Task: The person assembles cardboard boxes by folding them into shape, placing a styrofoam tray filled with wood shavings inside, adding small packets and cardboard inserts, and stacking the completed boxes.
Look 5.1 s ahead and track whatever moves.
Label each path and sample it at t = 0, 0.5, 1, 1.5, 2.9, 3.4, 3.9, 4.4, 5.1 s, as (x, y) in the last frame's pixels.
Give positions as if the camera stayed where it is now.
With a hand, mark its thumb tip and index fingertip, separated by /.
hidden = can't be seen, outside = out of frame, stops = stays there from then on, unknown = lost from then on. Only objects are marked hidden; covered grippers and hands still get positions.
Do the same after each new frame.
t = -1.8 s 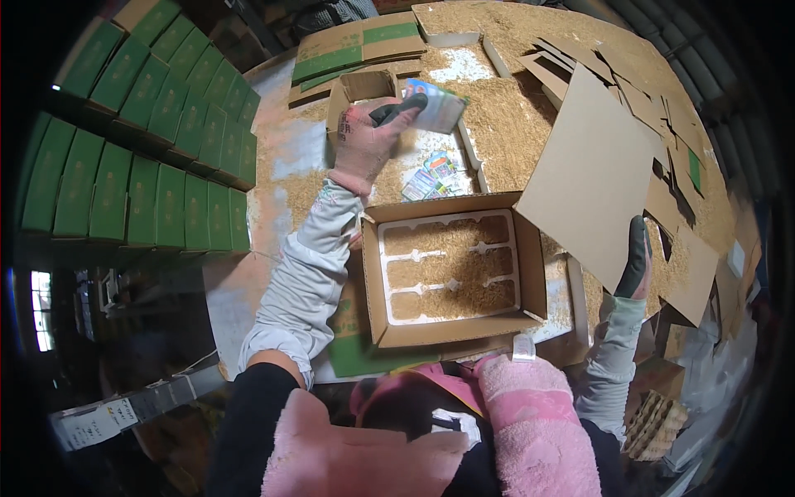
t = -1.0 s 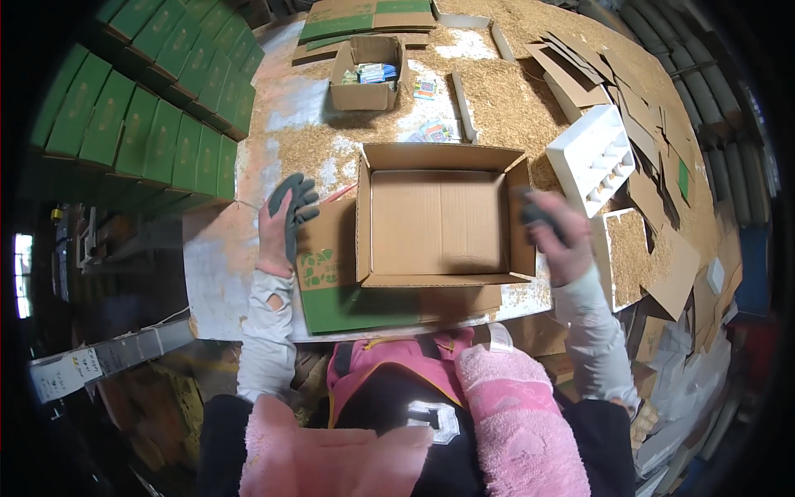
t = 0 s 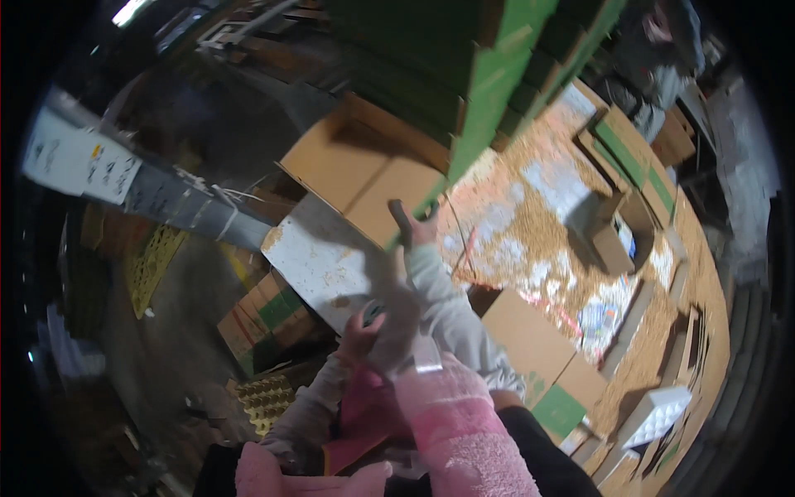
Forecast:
green and brown cardboard box: (366, 171) (381, 193) stops
green and brown cardboard box: (540, 367) (552, 353) (553, 423) (573, 372) (467, 338) (493, 358) (511, 345) (553, 313) (531, 419)
foam tray of wood shavings: (621, 462) (621, 462) (621, 462) (621, 462) (603, 452) (621, 436) (589, 423) (578, 444) (567, 418)
left hand: (381, 317)/(376, 303) (445, 332)/(447, 312) (546, 403)/(555, 381) (569, 388)/(589, 390) (532, 314)/(532, 285) (551, 326)/(556, 309) (589, 349)/(592, 347) (591, 355)/(594, 349) (596, 313)/(594, 300)
right hand: (405, 211)/(423, 203) (621, 364)/(654, 341) (583, 453)/(592, 444) (606, 459)/(603, 431) (597, 484)/(591, 490) (627, 478)/(627, 467) (614, 459)/(624, 447) (591, 485)/(615, 471) (606, 466)/(605, 447)

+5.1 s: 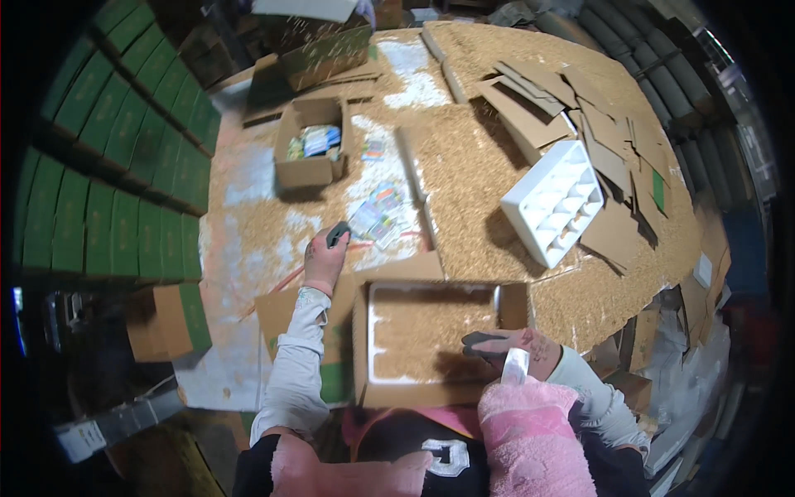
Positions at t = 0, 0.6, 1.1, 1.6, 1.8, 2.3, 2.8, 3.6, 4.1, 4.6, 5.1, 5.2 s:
green and brown cardboard box: (441, 344) (414, 357) (414, 357) (430, 316) (423, 312) (399, 302) (163, 304) (145, 339) stops
green and brown cardboard box: (335, 317) (335, 317) (335, 317) (335, 317) (335, 317) (335, 317) (335, 317) (338, 324) (359, 365) (401, 298) (388, 270) (390, 298)
brown cardboard insert sheet: (524, 118) (475, 83) (402, 287) (425, 320) (426, 319) (403, 319) (157, 309) hidden hidden hidden hidden hidden
left hand: (351, 233)/(348, 221) (355, 235)/(350, 225) (402, 336)/(409, 318) (390, 351)/(394, 337) (336, 329)/(325, 298) (339, 342)/(302, 303) (179, 355)/(173, 349) (271, 354)/(258, 344) (308, 396)/(319, 367) (406, 307)/(436, 291) (328, 272)/(300, 216) (331, 313)/(259, 264)
right hand: (499, 361)/(476, 341) (525, 110)/(525, 99) (516, 358)/(507, 351) (521, 320)/(512, 300) (519, 325)/(510, 305) (460, 293)/(467, 261) (176, 309)/(200, 277) (348, 292)/(350, 257) (401, 336)/(380, 326) (446, 332)/(441, 327) (441, 309)/(474, 247) (443, 310)/(474, 249)

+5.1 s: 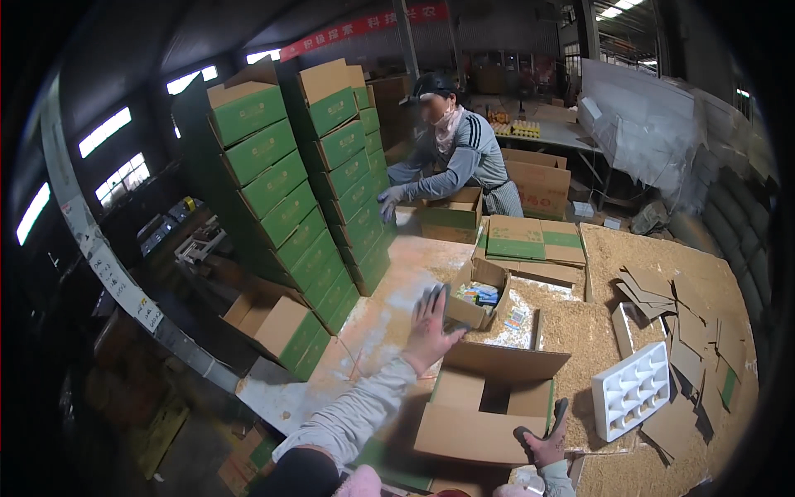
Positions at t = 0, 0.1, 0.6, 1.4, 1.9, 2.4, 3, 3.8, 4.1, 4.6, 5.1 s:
green and brown cardboard box: (491, 404) (483, 419) (498, 413) (486, 412) (466, 424) (465, 462) (418, 430) (542, 351) stops
foam tray of wood shavings: (560, 413) (560, 413) (560, 413) (560, 413) (567, 372) (503, 369) (504, 434) (509, 435) stops
brown cardboard insert sheet: hidden hidden hidden hidden hidden hidden hidden (641, 298) (645, 311) (629, 392) (601, 409)
small colorful packet: hidden hidden hidden hidden hidden hidden hidden (483, 394) (491, 386) (498, 408) (508, 441)
left hand: (468, 367)/(468, 327) (445, 400)/(419, 343) (367, 414)/(365, 399) (407, 416)/(398, 389) (408, 418)/(401, 389) (479, 398)/(480, 380) (453, 408)/(456, 385) (476, 379)/(471, 378) (494, 375)/(485, 364) (490, 374)/(492, 373) (496, 425)/(511, 409)
right hand: (517, 440)/(562, 404) (519, 437)/(561, 404) (494, 453)/(512, 438) (557, 456)/(575, 458) (577, 407)/(592, 428) (574, 408)/(569, 398) (569, 445)/(587, 424) (645, 323)/(646, 318) (663, 356)/(666, 349) (639, 443)/(647, 437) (567, 458)/(572, 456)

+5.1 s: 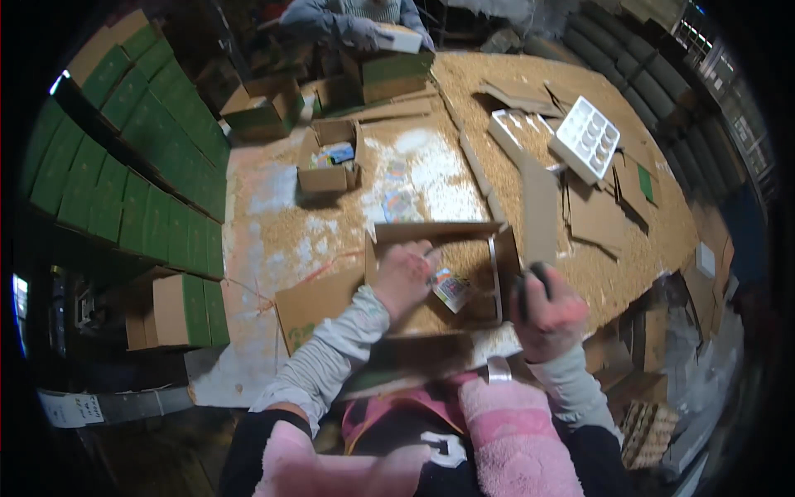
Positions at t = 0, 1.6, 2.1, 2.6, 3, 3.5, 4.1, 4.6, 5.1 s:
green and brown cardboard box: (441, 283) (375, 261) (143, 305) (151, 296) stops
green and brown cardboard box: (320, 317) (320, 317) (320, 317) (402, 305) (443, 260) (474, 270) (478, 246) (452, 243) (434, 299)
brown cardboard insert sheet: (539, 224) (409, 268) (150, 306) hidden hidden hidden hidden hidden hidden
left hand: (429, 278)/(435, 255) (290, 287)/(282, 262) (159, 355)/(155, 351) (339, 328)/(332, 322) (342, 341)/(342, 328) (406, 255)/(399, 237) (493, 240)/(501, 224) (387, 314)/(359, 272) (370, 276)/(359, 255)
right hand: (527, 287)/(531, 284) (452, 265)/(446, 270) (167, 302)/(201, 272) (416, 294)/(422, 260) (475, 258)/(469, 218) (540, 301)/(537, 297) (517, 265)/(526, 220) (557, 219)/(538, 215) (543, 319)/(557, 296)

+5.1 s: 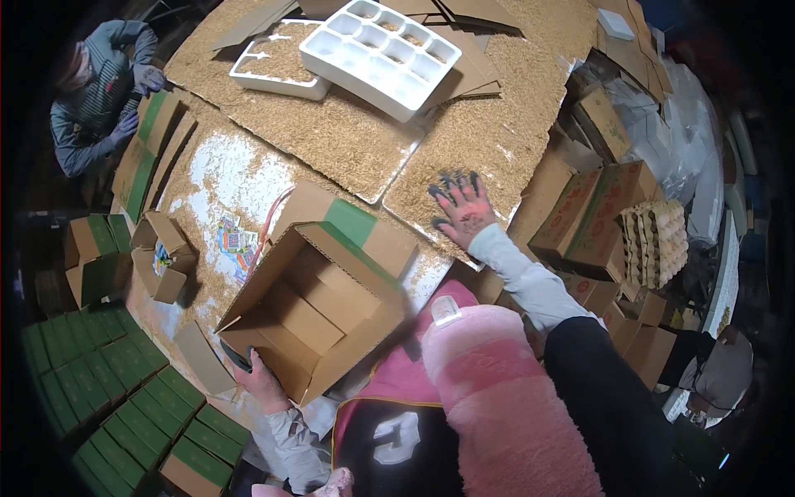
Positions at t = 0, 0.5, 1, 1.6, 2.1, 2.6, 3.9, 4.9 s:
green and brown cardboard box: (313, 311) (311, 307) (302, 323) (335, 261) (335, 259) (335, 259) (340, 274) (187, 476)
foam tray of wood shavings: (453, 193) (464, 199) (321, 210) (360, 240) (379, 234) (379, 234) hidden hidden
brown cardboard insert sheet: (202, 357) (202, 357) (202, 357) (202, 357) (212, 360) (223, 348) (349, 266) (164, 474)
small colorful packet: hidden hidden hidden (226, 249) (226, 249) (237, 225) hidden hidden
left hand: (250, 352)/(231, 341) (256, 341)/(238, 329) (268, 288)/(244, 275) (278, 290)/(253, 280) (205, 350)/(190, 360) (215, 350)/(192, 359) (377, 304)/(370, 275) outside
right hand: (439, 226)/(436, 191) (510, 208)/(536, 199) (436, 156)/(410, 157) (401, 209)/(389, 158) (264, 265)/(264, 263) (239, 218)/(238, 207) (427, 194)/(412, 175) (202, 482)/(191, 449)

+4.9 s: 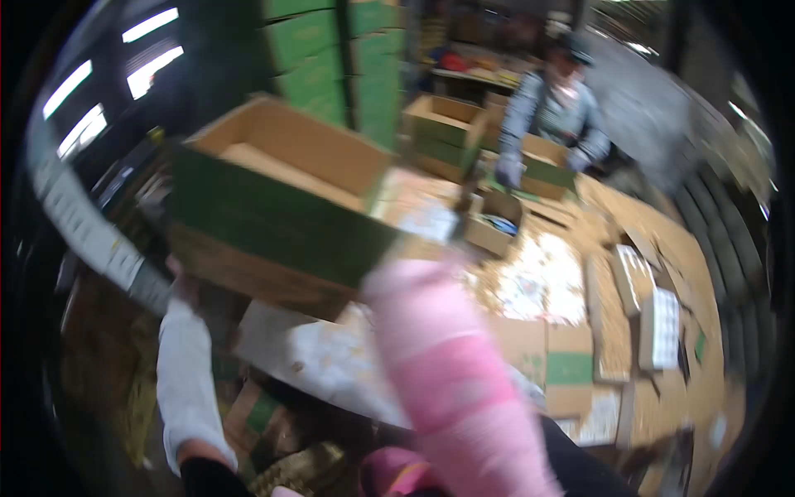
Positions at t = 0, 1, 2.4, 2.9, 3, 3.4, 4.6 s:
green and brown cardboard box: (547, 367) (560, 356) (577, 360) (562, 371) (560, 367) (544, 377) (553, 370)
left hand: (197, 246)/(191, 238) (492, 355)/(493, 344) (555, 304)/(541, 270) (527, 342)/(522, 327) (533, 333)/(531, 309) (527, 335)/(523, 314) (532, 334)/(530, 318)
right hand: (337, 249)/(356, 240) (592, 342)/(612, 308) (604, 371)/(627, 348) (611, 369)/(605, 369) (626, 366)/(619, 365) (626, 348)/(641, 342) (636, 374)/(639, 395)

